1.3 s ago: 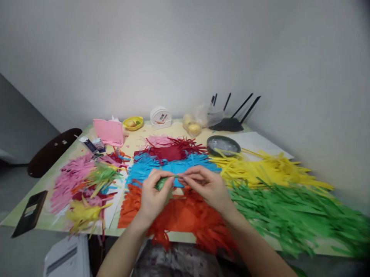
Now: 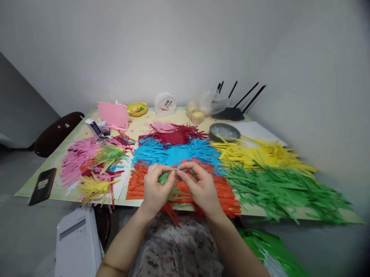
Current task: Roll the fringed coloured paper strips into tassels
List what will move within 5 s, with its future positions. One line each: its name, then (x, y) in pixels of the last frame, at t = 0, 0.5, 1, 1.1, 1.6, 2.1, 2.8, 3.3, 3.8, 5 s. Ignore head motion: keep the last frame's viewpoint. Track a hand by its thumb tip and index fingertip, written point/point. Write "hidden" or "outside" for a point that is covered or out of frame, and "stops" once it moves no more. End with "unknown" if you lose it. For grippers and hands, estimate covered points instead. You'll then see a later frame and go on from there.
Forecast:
green paper tassel: (169, 187) (173, 195) (173, 188) (172, 189) (167, 185) (95, 197) (86, 196) (116, 189) stops
left hand: (173, 171)/(175, 174) (177, 173)/(174, 175) (174, 175)/(170, 174) (173, 175)/(169, 175) (169, 175)/(169, 174) (76, 188)/(78, 182) (109, 183)/(108, 180) (154, 192)/(156, 188) (270, 273)/outside unknown
right hand: (178, 171)/(178, 172) (176, 171)/(178, 171) (176, 170)/(177, 171) (174, 173)/(174, 173) (176, 167)/(179, 174) (158, 186)/(156, 181) (176, 191)/(175, 188) (321, 241)/(308, 239) unknown

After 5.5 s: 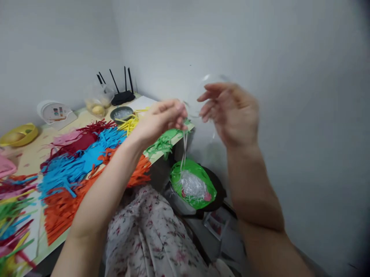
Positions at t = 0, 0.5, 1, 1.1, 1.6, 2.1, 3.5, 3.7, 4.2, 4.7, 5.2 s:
white ribbon string: (186, 138) (135, 107) (188, 131) (180, 143) (158, 165) (111, 173) (98, 167) (101, 168) (83, 183) (71, 189) (68, 191)
left hand: (185, 103)/(182, 115) (40, 60)/(55, 67) (164, 165)/(161, 173) (153, 169)/(150, 179) (126, 250)/(123, 257) (95, 166)/(98, 169) (88, 167)/(92, 175) (91, 169)/(97, 173) (73, 182)/(80, 189) (69, 192)/(73, 200) (59, 198)/(69, 205)
right hand: (212, 100)/(202, 93) (187, 158)/(191, 161) (191, 92)/(186, 89) (180, 110)/(170, 93) (180, 93)/(177, 92) (98, 162)/(105, 164) (130, 137)/(129, 138) (110, 153)/(110, 155) (77, 181)/(75, 175) (73, 180)/(75, 185) (71, 186)/(75, 189)

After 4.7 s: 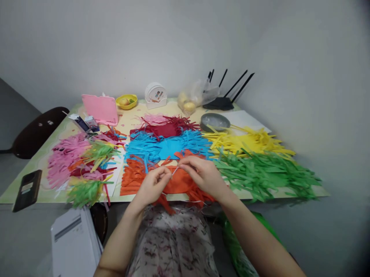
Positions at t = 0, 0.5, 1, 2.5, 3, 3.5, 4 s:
white ribbon string: (175, 171) (177, 174) (177, 175) (177, 177) (177, 177) (166, 177) (167, 192)
left hand: (174, 174)/(169, 181) (171, 176)/(167, 183) (174, 179)/(173, 185) (176, 178)/(172, 186) (174, 181)/(170, 189) (165, 174)/(163, 181) (132, 199)/(133, 204)
right hand: (181, 165)/(178, 169) (184, 173)/(185, 177) (184, 172)/(177, 171) (185, 163)/(186, 163) (187, 164)/(188, 164) (170, 174)/(171, 172) (132, 193)/(134, 199)

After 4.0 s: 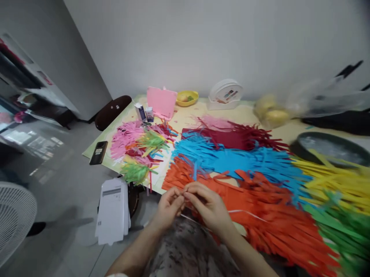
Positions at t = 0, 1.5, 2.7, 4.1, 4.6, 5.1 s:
green paper tassel: (135, 172) (135, 172) (131, 151) (215, 166) (214, 159) (214, 161)
white ribbon string: (234, 212) hidden hidden (241, 194) (248, 189) (243, 190)
yellow paper tassel: (132, 162) (132, 162) hidden (221, 165) (219, 160) (219, 164)
pink paper tassel: hidden hidden hidden (235, 171) (234, 166) (232, 165)
dark red paper tassel: hidden hidden hidden (242, 146) (239, 138) (237, 139)
orange paper tassel: hidden hidden hidden (254, 172) (253, 165) (251, 165)
left hand: (183, 196)/(181, 201) (151, 166)/(157, 158) (151, 158)/(152, 160) (268, 152)/(259, 149) (258, 140)/(255, 138) (252, 144)/(257, 141)
right hand: (189, 191)/(187, 198) (159, 154)/(161, 151) (158, 144)/(155, 144) (269, 137)/(263, 143) (279, 149)/(269, 147) (263, 149)/(255, 148)

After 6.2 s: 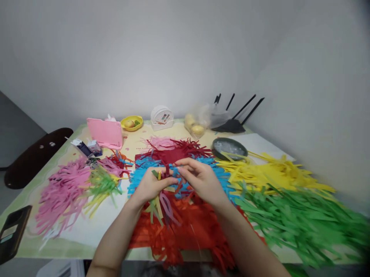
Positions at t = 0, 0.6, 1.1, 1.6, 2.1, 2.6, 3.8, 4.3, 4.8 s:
green paper tassel: (153, 208) (154, 207) (147, 206) (154, 207) (151, 201) (152, 209) (163, 227) (160, 235) (156, 229)
white ribbon string: (195, 235) (193, 235) (193, 234) (192, 235) (204, 226) (210, 236) (226, 247) (228, 256) (228, 253)
yellow paper tassel: (158, 206) (160, 204) (153, 201) (163, 204) (157, 198) (157, 205) (166, 221) (168, 231) (166, 226)
pink paper tassel: (166, 206) (168, 202) (162, 204) (168, 201) (165, 197) (166, 210) (174, 230) (176, 229) (177, 218)
dark red paper tassel: (169, 172) (164, 168) (158, 163) (163, 173) (167, 183) (173, 194) (186, 219) (188, 225) (201, 228)
blue paper tassel: (180, 185) (179, 178) (171, 176) (179, 183) (193, 179) hidden hidden hidden hidden
left hand: (182, 180)/(176, 182) (178, 174)/(176, 170) (170, 168)/(170, 156) (177, 174)/(179, 173) (173, 169)/(177, 166) (179, 174)/(173, 174) (188, 184)/(180, 179) (197, 198)/(189, 198) (193, 191)/(182, 199)
right hand: (177, 168)/(174, 167) (178, 164)/(179, 167) (183, 171)/(180, 172) (180, 170)/(176, 166) (239, 150)/(240, 151) (181, 165)/(180, 166) (195, 188)/(191, 189) (191, 187)/(191, 189) (186, 183)/(181, 182)

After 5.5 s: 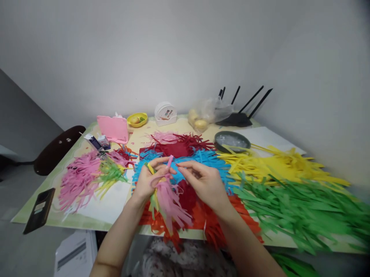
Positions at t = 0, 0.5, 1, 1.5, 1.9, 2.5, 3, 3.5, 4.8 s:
green paper tassel: (153, 203) (155, 206) (152, 194) (156, 195) (153, 197) (157, 199) (157, 206) (148, 177) (165, 191)
white ribbon string: (205, 222) (205, 225) (204, 222) (204, 223) (203, 223) (204, 224) (205, 223) (199, 162) (203, 225)
yellow paper tassel: (156, 200) (161, 205) (160, 190) (165, 187) (163, 191) (165, 191) (166, 192) (161, 180) (177, 186)
pink paper tassel: (169, 199) (171, 198) (182, 197) (185, 198) (185, 198) (185, 198) (185, 198) (175, 185) (186, 202)
left hand: (170, 167)/(171, 159) (180, 176)/(180, 176) (166, 161)/(170, 165) (174, 168)/(171, 168) (167, 165)/(167, 163) (168, 166)/(170, 166) (177, 174)/(175, 178) (156, 158)/(160, 156) (169, 174)/(170, 168)
right hand: (181, 169)/(176, 169) (176, 169)/(177, 170) (187, 160)/(185, 159) (176, 161)/(178, 164) (178, 168)/(177, 167) (178, 171)/(177, 172) (174, 173)/(172, 170) (233, 146)/(235, 148) (180, 179)/(175, 176)

